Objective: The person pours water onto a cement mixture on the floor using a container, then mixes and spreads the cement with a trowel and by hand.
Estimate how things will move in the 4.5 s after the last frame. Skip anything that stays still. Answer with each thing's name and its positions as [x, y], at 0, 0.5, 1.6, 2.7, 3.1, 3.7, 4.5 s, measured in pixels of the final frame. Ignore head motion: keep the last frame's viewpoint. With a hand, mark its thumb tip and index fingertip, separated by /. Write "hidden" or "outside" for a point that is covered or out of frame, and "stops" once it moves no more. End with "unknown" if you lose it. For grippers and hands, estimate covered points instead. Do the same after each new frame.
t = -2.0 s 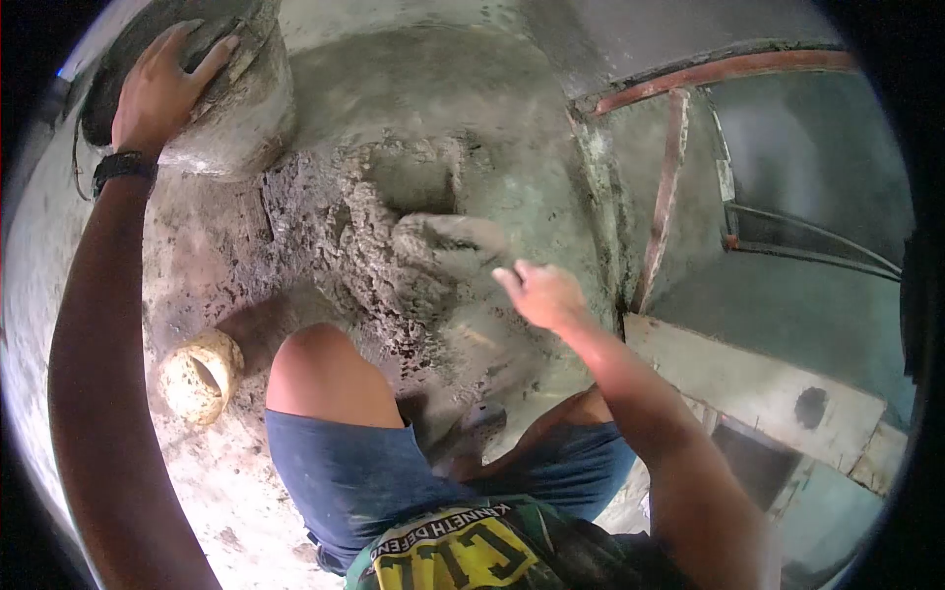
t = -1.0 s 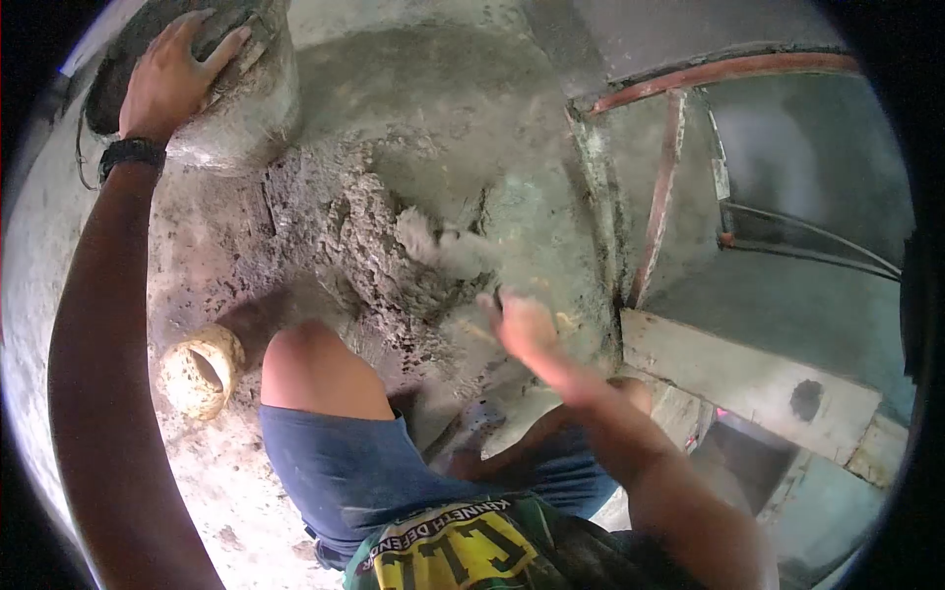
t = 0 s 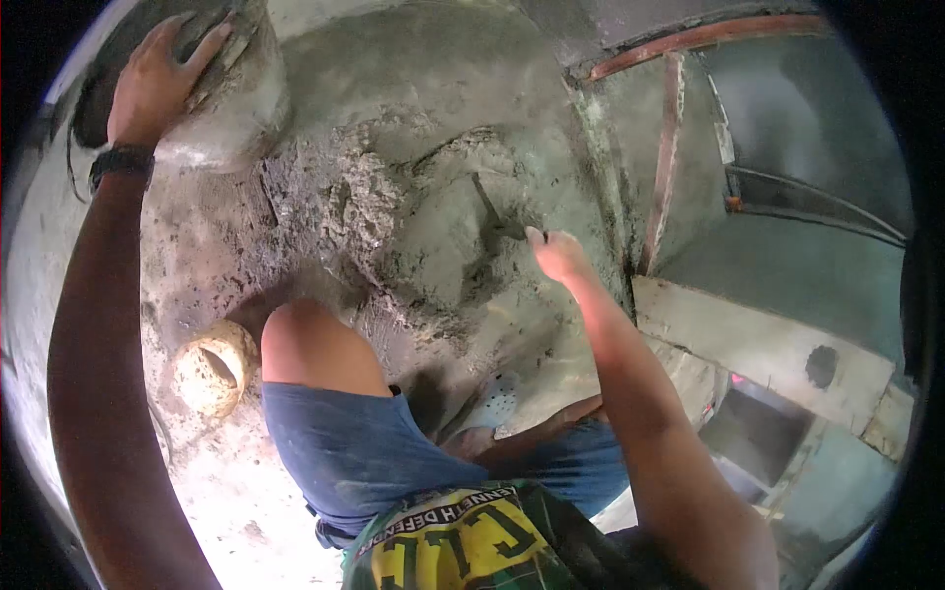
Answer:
metal masonry trowel: [492, 211] [447, 233] [469, 264] [452, 267] [562, 228] [452, 264] [473, 259]
left hand: [175, 61]/[202, 12] [214, 37]/[183, 23] [222, 43]/[190, 34] [193, 50]/[208, 14] [180, 60]/[203, 27] [193, 60]/[208, 25] [201, 55]/[204, 16]
right hand: [527, 228]/[544, 241] [459, 264]/[477, 280] [488, 297]/[511, 310] [452, 297]/[459, 307] [546, 255]/[559, 272] [476, 315]/[491, 317] [503, 298]/[521, 314]

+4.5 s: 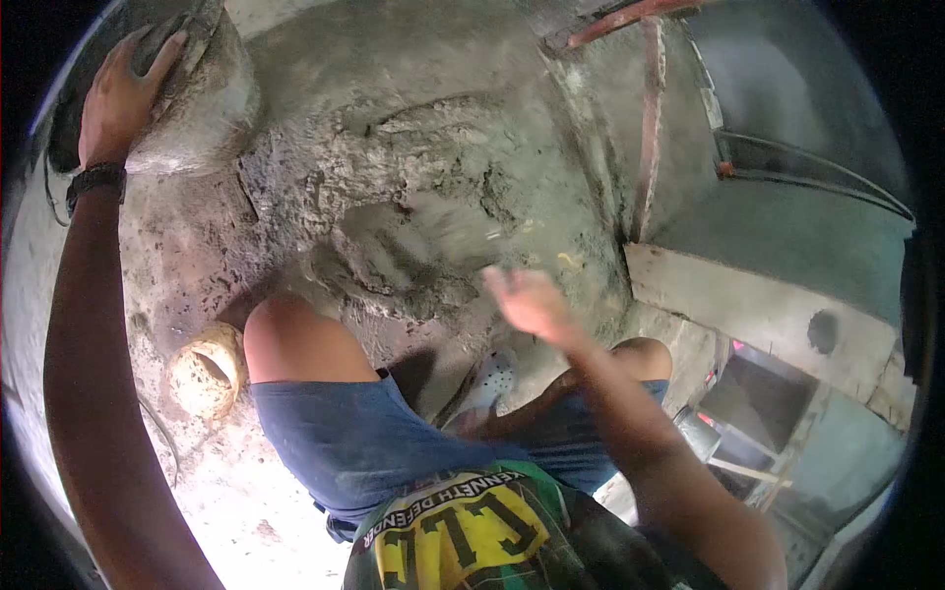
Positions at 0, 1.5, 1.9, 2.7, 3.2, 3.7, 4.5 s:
metal masonry trowel: [455, 236] [412, 274] [564, 222] [564, 153] [442, 201] [401, 236] [439, 249]
left hand: [162, 64]/[162, 27] [166, 53]/[140, 29] [171, 55]/[142, 31] [170, 55]/[144, 28] [173, 41]/[140, 25] [166, 58]/[145, 30] [161, 71]/[148, 36]
right hand: [488, 273]/[509, 289] [451, 296]/[466, 298] [572, 253]/[580, 261] [563, 176]/[574, 197] [471, 239]/[492, 244] [436, 258]/[455, 270] [480, 264]/[491, 278]

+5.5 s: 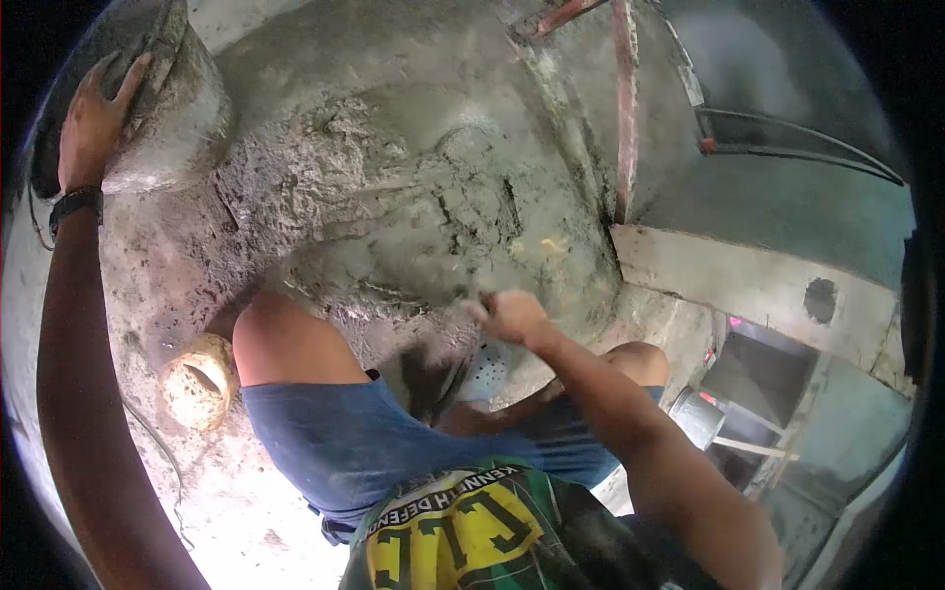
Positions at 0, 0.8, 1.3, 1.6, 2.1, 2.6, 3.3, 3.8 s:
metal masonry trowel: [425, 280] [467, 157] [554, 197] [470, 205] [541, 179] [395, 202] [463, 253] [397, 160]
left hand: [107, 96]/[136, 49] [92, 106]/[139, 52] [131, 87]/[120, 54] [132, 92]/[112, 60] [111, 92]/[133, 48] [133, 80]/[112, 54] [119, 78]/[122, 44] [146, 81]/[118, 55]
right hand: [470, 302]/[493, 305] [486, 175]/[503, 185] [550, 227]/[559, 240] [471, 239]/[483, 256] [531, 193]/[532, 212] [414, 264]/[432, 265] [443, 301]/[446, 309] [426, 213]/[450, 220]

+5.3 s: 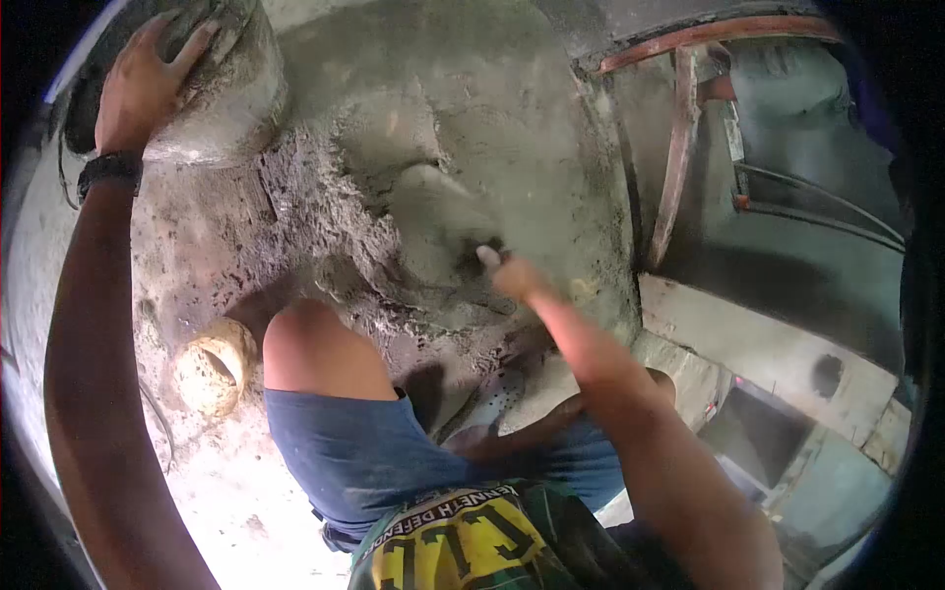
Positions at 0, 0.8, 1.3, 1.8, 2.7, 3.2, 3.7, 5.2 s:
metal masonry trowel: [450, 224] [507, 216] [478, 225] [404, 279] [522, 248] [465, 249] [594, 197] [553, 216]
left hand: [201, 43]/[169, 16] [173, 51]/[186, 8] [170, 50]/[193, 5] [209, 37]/[172, 12] [195, 54]/[173, 15] [202, 43]/[169, 13] [192, 53]/[166, 18] [204, 32]/[170, 10]
right hand: [481, 250]/[508, 266] [535, 233]/[552, 247] [502, 249]/[516, 270] [441, 301]/[461, 312] [567, 262]/[587, 266] [482, 295]/[494, 290] [580, 222]/[581, 225] [533, 254]/[547, 244]

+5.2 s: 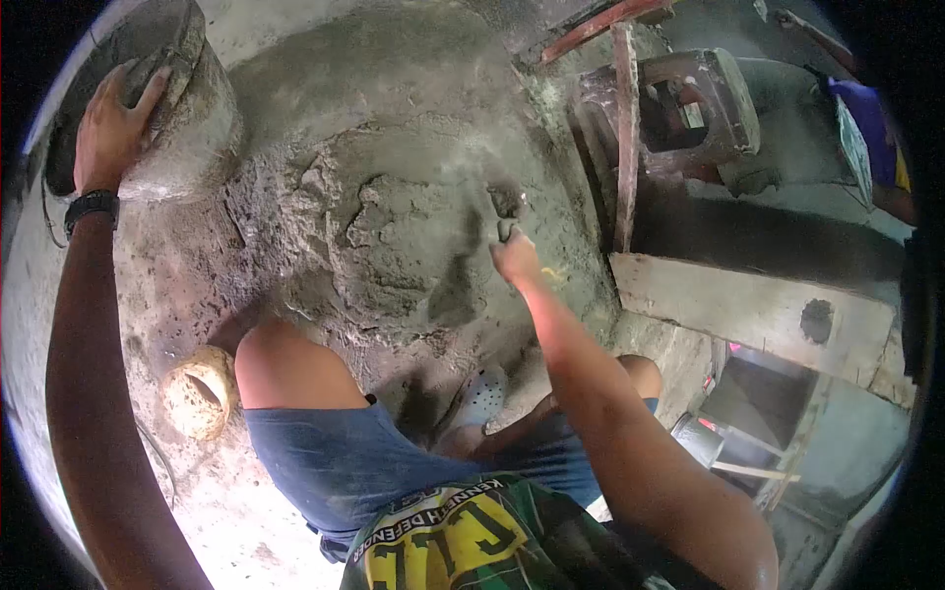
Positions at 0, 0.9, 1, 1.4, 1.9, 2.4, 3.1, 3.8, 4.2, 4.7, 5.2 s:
metal masonry trowel: [506, 206] [410, 273] [377, 281] [374, 285] [558, 280] [840, 202] [830, 245] [526, 274] [522, 270] [527, 255] [498, 201]
left hand: [159, 77]/[128, 59] [160, 83]/[132, 62] [158, 80]/[127, 61] [133, 97]/[147, 53] [153, 77]/[121, 62] [149, 78]/[119, 63] [149, 76]/[123, 61] [146, 78]/[121, 61] [146, 78]/[121, 63] [147, 77]/[123, 61] [155, 77]/[124, 63]
right hand: [491, 246]/[504, 235] [417, 323]/[430, 312] [388, 314]/[400, 307] [389, 312]/[395, 311] [605, 357]/[608, 371] [839, 266]/[836, 267] [812, 341]/[795, 333] [539, 331]/[542, 321] [533, 327]/[539, 331] [528, 310]/[532, 324] [508, 254]/[516, 269]

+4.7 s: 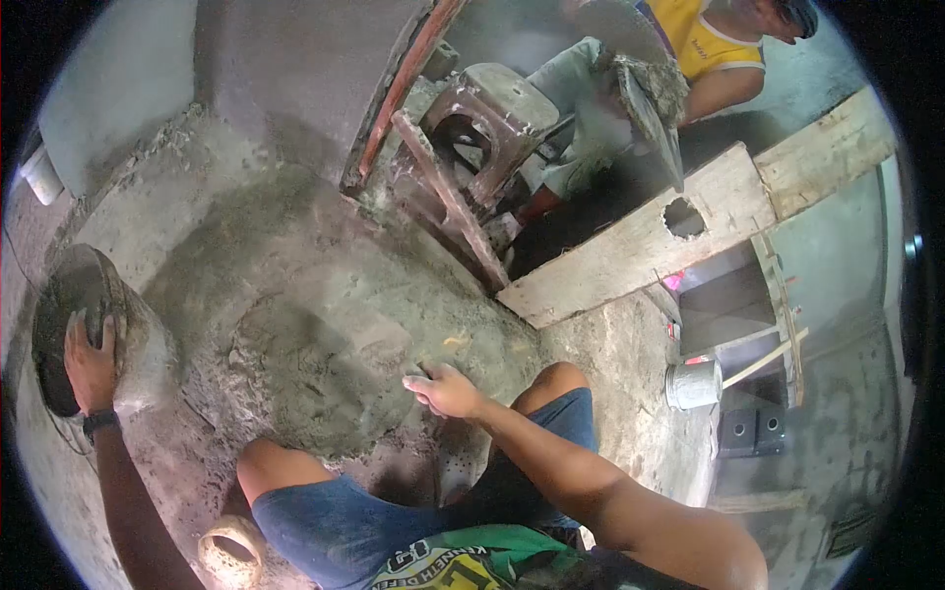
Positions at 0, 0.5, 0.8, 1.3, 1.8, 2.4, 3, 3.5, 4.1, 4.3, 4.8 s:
metal masonry trowel: [384, 345] [363, 316] [409, 271] [407, 290] [343, 269] [287, 341] [245, 289] [270, 369] [276, 308] [255, 299] [354, 386]
right hand: [403, 381]/[417, 388] [388, 349]/[403, 356] [411, 287]/[423, 296] [401, 318]/[420, 314] [350, 289]/[365, 293] [300, 353]/[317, 348] [262, 287]/[278, 286] [289, 364]/[308, 357] [296, 294]/[315, 291] [270, 301]/[288, 297] [386, 385]/[403, 380]

